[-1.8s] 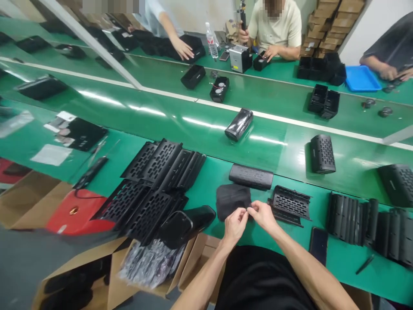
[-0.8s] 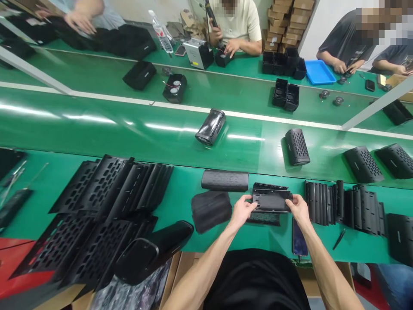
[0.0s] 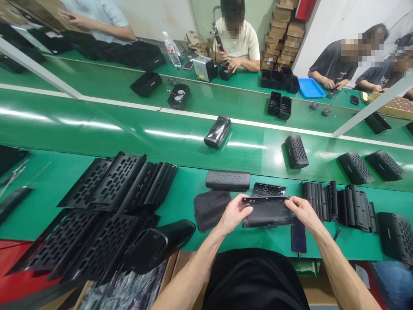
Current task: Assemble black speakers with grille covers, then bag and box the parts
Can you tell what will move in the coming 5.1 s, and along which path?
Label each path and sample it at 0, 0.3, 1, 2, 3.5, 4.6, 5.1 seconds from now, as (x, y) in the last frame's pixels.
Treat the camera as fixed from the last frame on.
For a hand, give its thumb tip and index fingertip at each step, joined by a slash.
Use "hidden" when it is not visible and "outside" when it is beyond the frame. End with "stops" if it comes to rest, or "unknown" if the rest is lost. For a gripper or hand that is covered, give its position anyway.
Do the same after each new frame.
black speaker body: (217, 132) (217, 132) (217, 132) (217, 132) (280, 144) (249, 216) (262, 214)
black perforated grille cover: (267, 212) (265, 213) (264, 212) (264, 210) (212, 191) (246, 215) (248, 214)
black mesh fabric sheet: (267, 213) (265, 213) (263, 213) (263, 212) (216, 194) hidden hidden
left hand: (253, 207)/(251, 201) (249, 202)/(249, 201) (247, 200)/(249, 198) (243, 207)/(247, 195) (199, 190)/(233, 188) (243, 207)/(261, 189) (243, 210)/(263, 191)
right hand: (284, 200)/(293, 208) (281, 209)/(288, 209) (283, 202)/(289, 212) (285, 204)/(285, 208) (293, 149)/(269, 150) (265, 216)/(274, 170) (273, 215)/(286, 168)

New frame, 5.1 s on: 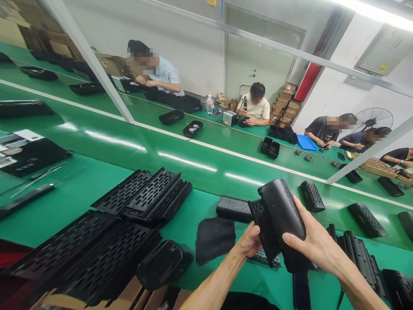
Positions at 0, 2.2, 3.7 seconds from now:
black speaker body: (284, 220) (285, 219) (292, 230)
black perforated grille cover: (265, 231) (270, 240) (278, 249)
left hand: (260, 229)/(273, 217) (257, 224)/(265, 213) (257, 232)/(257, 206)
right hand: (285, 233)/(293, 197) (274, 251)/(289, 208) (306, 260)/(301, 228)

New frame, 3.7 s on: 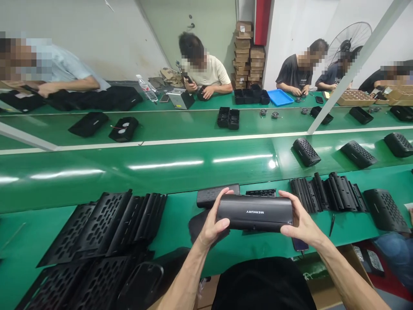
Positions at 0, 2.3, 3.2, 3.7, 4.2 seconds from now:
black speaker body: (255, 212) (257, 214) (254, 221) (261, 226) (260, 226)
black perforated grille cover: (255, 226) (256, 228) (253, 235) (261, 239) (261, 226)
left hand: (227, 220)/(228, 190) (232, 219)/(231, 193) (229, 229)/(231, 205) (234, 236)/(232, 208) (239, 233)/(231, 201)
right hand: (282, 228)/(280, 193) (282, 227)/(282, 196) (277, 236)/(280, 202) (283, 234)/(287, 207) (285, 222)/(282, 205)

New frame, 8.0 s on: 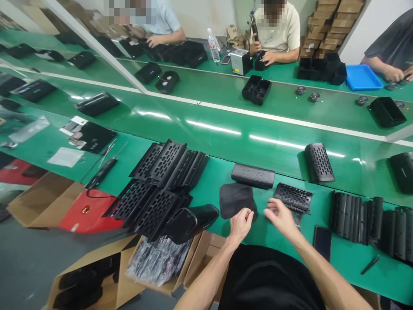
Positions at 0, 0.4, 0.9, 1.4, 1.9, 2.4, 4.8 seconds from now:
black mesh fabric sheet: (237, 201) (271, 215) (284, 221) (277, 231) (272, 233) (267, 233) (221, 234)
black perforated grille cover: (294, 197) (294, 197) (294, 197) (278, 229) (273, 231) (267, 232) (219, 235)
black speaker body: (98, 103) (98, 103) (98, 103) (98, 103) (98, 103) (98, 103) (288, 253)
left hand: (251, 213)/(252, 216) (255, 211)/(256, 209) (270, 210)/(271, 209) (263, 216)/(259, 214) (256, 219)/(255, 213) (248, 224)/(248, 213) (206, 220)/(231, 215)
right hand: (267, 208)/(268, 202) (285, 214)/(285, 217) (299, 218)/(302, 216) (294, 223)/(298, 231) (291, 224)/(295, 232) unknown

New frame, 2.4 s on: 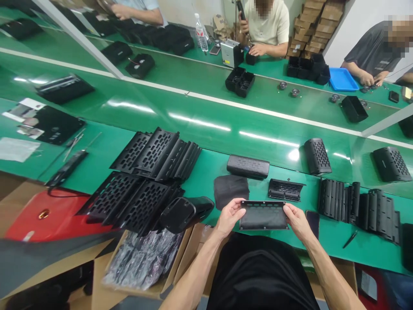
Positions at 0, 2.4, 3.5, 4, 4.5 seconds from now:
black mesh fabric sheet: (264, 217) (221, 219) hidden hidden hidden
black perforated grille cover: (264, 215) (220, 219) (268, 217) (275, 192) (291, 191)
black speaker body: (65, 88) (283, 232) (282, 208) (280, 178) (292, 176)
left hand: (246, 210)/(245, 201) (204, 207)/(230, 201) (264, 194)/(287, 200) (261, 178)/(271, 174) (254, 182)/(261, 132)

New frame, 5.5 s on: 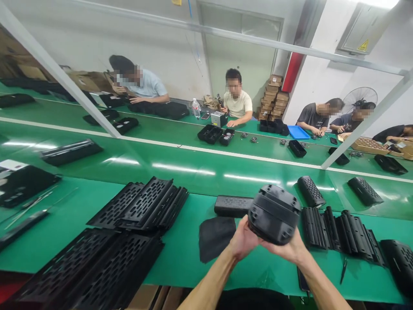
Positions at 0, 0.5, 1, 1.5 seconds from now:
black perforated grille cover: (271, 236) (264, 237) (261, 237) (260, 242)
black speaker body: (274, 215) (264, 224) (261, 225) (260, 229)
left hand: (244, 214)/(255, 209) (243, 239)/(238, 201) (237, 225)/(236, 201) (240, 232)/(237, 209)
right hand: (265, 236)/(273, 199) (281, 236)/(290, 203) (279, 237)/(287, 209) (277, 242)/(285, 215)

